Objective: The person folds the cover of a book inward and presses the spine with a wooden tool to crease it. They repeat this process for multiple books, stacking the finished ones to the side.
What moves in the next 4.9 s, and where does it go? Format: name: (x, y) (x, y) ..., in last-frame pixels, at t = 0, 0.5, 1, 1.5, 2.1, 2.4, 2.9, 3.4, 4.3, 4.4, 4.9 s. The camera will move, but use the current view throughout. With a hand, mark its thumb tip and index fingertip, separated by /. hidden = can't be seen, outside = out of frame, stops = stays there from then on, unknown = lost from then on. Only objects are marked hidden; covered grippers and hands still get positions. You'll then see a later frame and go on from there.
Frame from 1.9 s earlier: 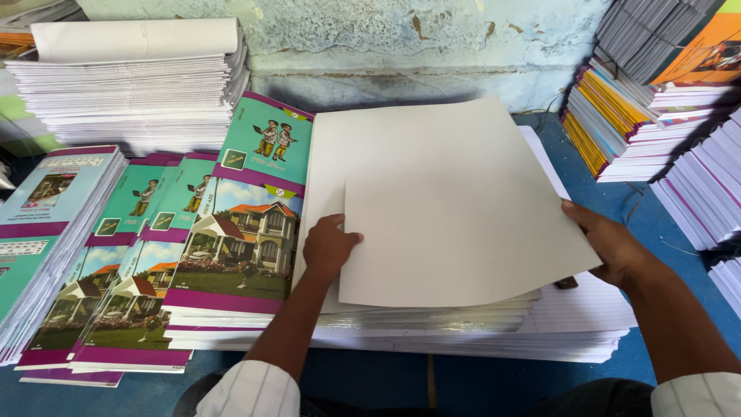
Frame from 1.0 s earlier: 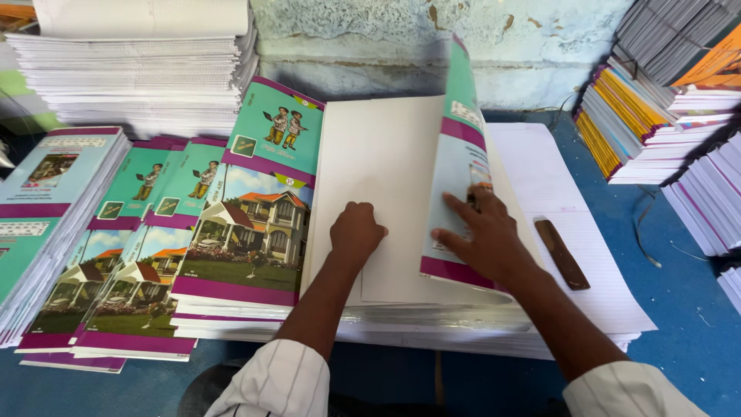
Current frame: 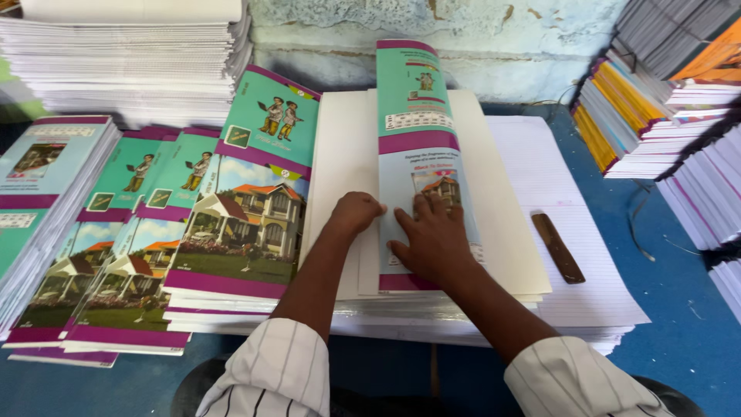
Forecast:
left hand: (385, 208)/(379, 211) (375, 213)/(370, 215) (376, 209)/(367, 213) (372, 207)/(365, 218) (374, 211)/(361, 211) (378, 213)/(354, 199) (376, 215)/(355, 203) (373, 213)/(357, 204) (374, 208)/(376, 202) (381, 209)/(376, 201) (403, 230)/(383, 200)
right hand: (393, 246)/(399, 209) (385, 236)/(398, 219) (396, 212)/(400, 198) (427, 175)/(438, 149) (427, 187)/(444, 155) (427, 190)/(441, 158) (421, 192)/(438, 158) (420, 192)/(437, 159) (418, 195)/(434, 161) (418, 195)/(434, 163) (428, 186)/(438, 157)

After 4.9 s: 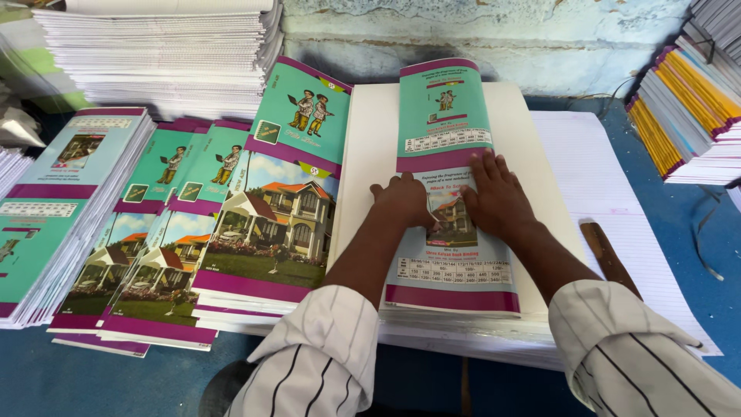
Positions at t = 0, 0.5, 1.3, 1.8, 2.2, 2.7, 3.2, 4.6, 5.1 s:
flat dark wooden creasing tool: (608, 257) (608, 257) (608, 257) (608, 257) (608, 232) (520, 195) (508, 194) (493, 92) (495, 82)
left hand: (436, 234)/(415, 200) (435, 233)/(415, 186) (432, 234)/(434, 188) (439, 234)/(434, 192) (449, 239)/(432, 190) (449, 235)/(434, 186) (450, 237)/(435, 188) (454, 239)/(436, 187) (454, 242)/(437, 187)
right hand: (464, 187)/(476, 155) (464, 194)/(476, 169) (535, 188)/(533, 172) (597, 262)/(618, 260) (593, 240)/(607, 238) (517, 207)/(501, 177) (511, 210)/(495, 185) (497, 118)/(500, 96) (496, 103)/(503, 89)

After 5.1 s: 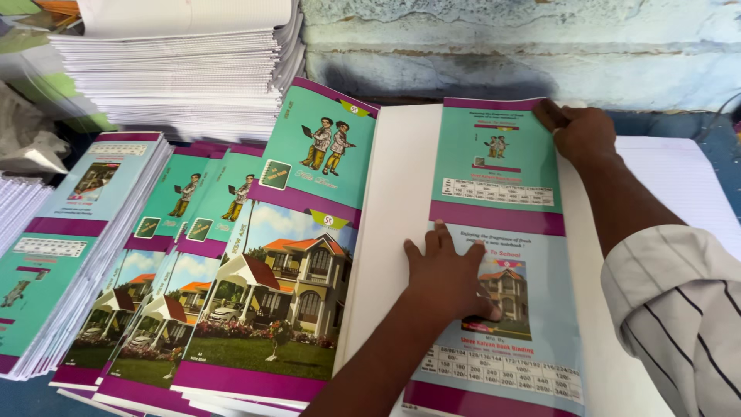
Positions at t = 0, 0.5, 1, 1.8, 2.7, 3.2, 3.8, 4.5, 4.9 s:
teal and purple book cover with white inside: (498, 237) (496, 236) (496, 235) (490, 231) (493, 235) (492, 234) (491, 234) (464, 238) (425, 241)
flat dark wooden creasing tool: (560, 123) (555, 122) (558, 167) (590, 319) outside hidden outside hidden hidden
left hand: (498, 325)/(476, 244) (496, 323)/(476, 244) (493, 314)/(474, 237) (490, 303)/(467, 232) (489, 303)/(465, 239) unknown
right hand: (553, 128)/(562, 110) (553, 131)/(559, 107) (552, 169)/(550, 142) (562, 271)/(549, 239) outside/(555, 381) (622, 388)/(600, 344) (704, 366)/(715, 331) (649, 355)/(661, 317) (642, 355)/(664, 314)

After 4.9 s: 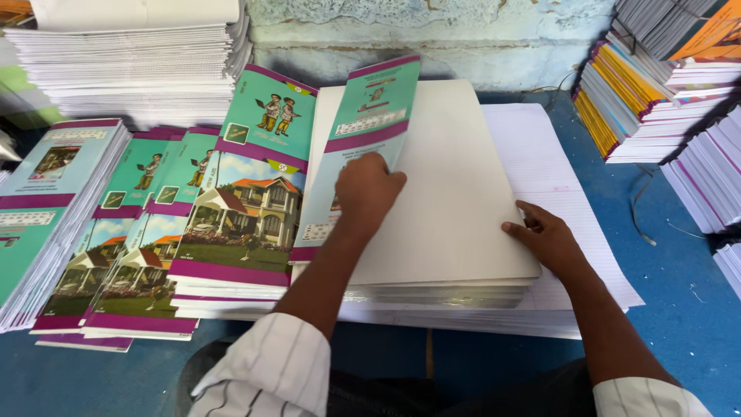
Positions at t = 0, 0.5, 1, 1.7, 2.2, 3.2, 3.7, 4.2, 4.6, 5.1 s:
teal and purple book cover with white inside: (357, 156) (318, 127) (265, 156) (254, 164) stops
teal and purple book cover with white inside: (411, 177) (411, 177) (411, 177) (411, 177) (411, 177) (421, 174) (440, 186) (460, 182) (460, 180) (448, 185)
left hand: (398, 180)/(384, 180) (312, 138)/(304, 132) (229, 152)/(220, 148) (278, 196)/(277, 187) (337, 224)/(314, 208) (327, 199)/(308, 193) (347, 213)/(332, 193) (368, 211)/(351, 192) (372, 210)/(356, 190) (373, 212)/(360, 194)
right hand: (505, 226)/(520, 204) (504, 228)/(521, 207) (505, 228)/(520, 207) (507, 224)/(516, 221) (506, 222)/(529, 202) (526, 210)/(526, 207) (550, 219)/(551, 209) (590, 187)/(569, 184) (565, 182)/(551, 167) (526, 196)/(515, 175)

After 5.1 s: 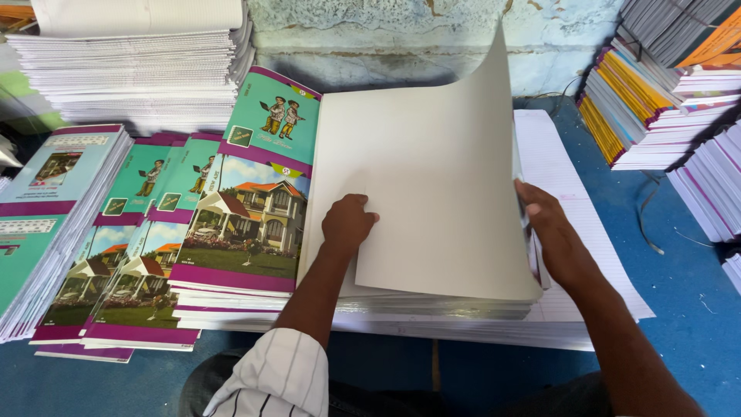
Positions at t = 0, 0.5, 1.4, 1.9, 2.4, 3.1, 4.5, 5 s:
teal and purple book cover with white inside: (452, 191) (452, 189) (427, 162) (415, 156) (420, 163) (418, 166) stops
left hand: (376, 218)/(363, 200) (387, 212)/(394, 205) (393, 186)/(388, 201) (375, 182)/(376, 194) (381, 188)/(376, 196) (372, 196)/(365, 191) (369, 194)/(369, 191) (381, 197)/(381, 190)
right hand: (533, 203)/(520, 181) (489, 216)/(485, 193) (402, 230)/(401, 203) (429, 161)/(436, 139) (425, 165)/(444, 139) (421, 181)/(436, 149) (418, 190)/(435, 160) (417, 191)/(433, 162)

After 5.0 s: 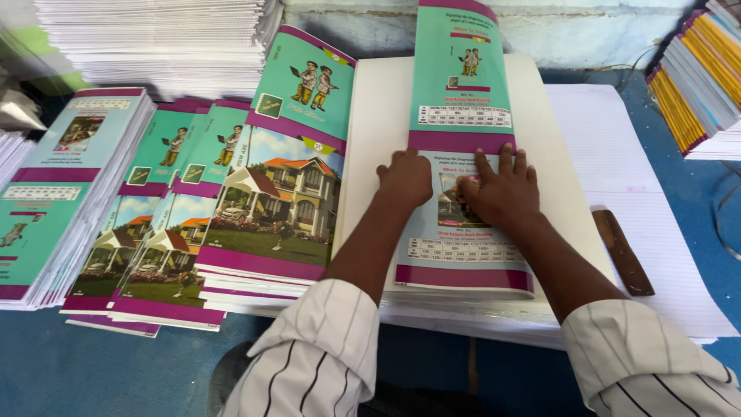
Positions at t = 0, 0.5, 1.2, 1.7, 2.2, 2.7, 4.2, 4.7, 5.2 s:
flat dark wooden creasing tool: (622, 251) (622, 251) (622, 251) (622, 251) (616, 188) (531, 188) (522, 81) (518, 55) (511, 41)
left hand: (420, 186)/(419, 178) (443, 207)/(429, 172) (443, 207)/(441, 171) (459, 217)/(439, 170) (457, 217)/(440, 162) (456, 217)/(441, 162) (459, 222)/(439, 169) stops
right hand: (461, 182)/(481, 149) (460, 181)/(480, 150) (556, 172)/(557, 162) (605, 245)/(626, 243) (599, 193)/(608, 186) (526, 203)/(506, 177) (519, 112)/(516, 88) (517, 92)/(515, 67) (503, 67)/(509, 62)

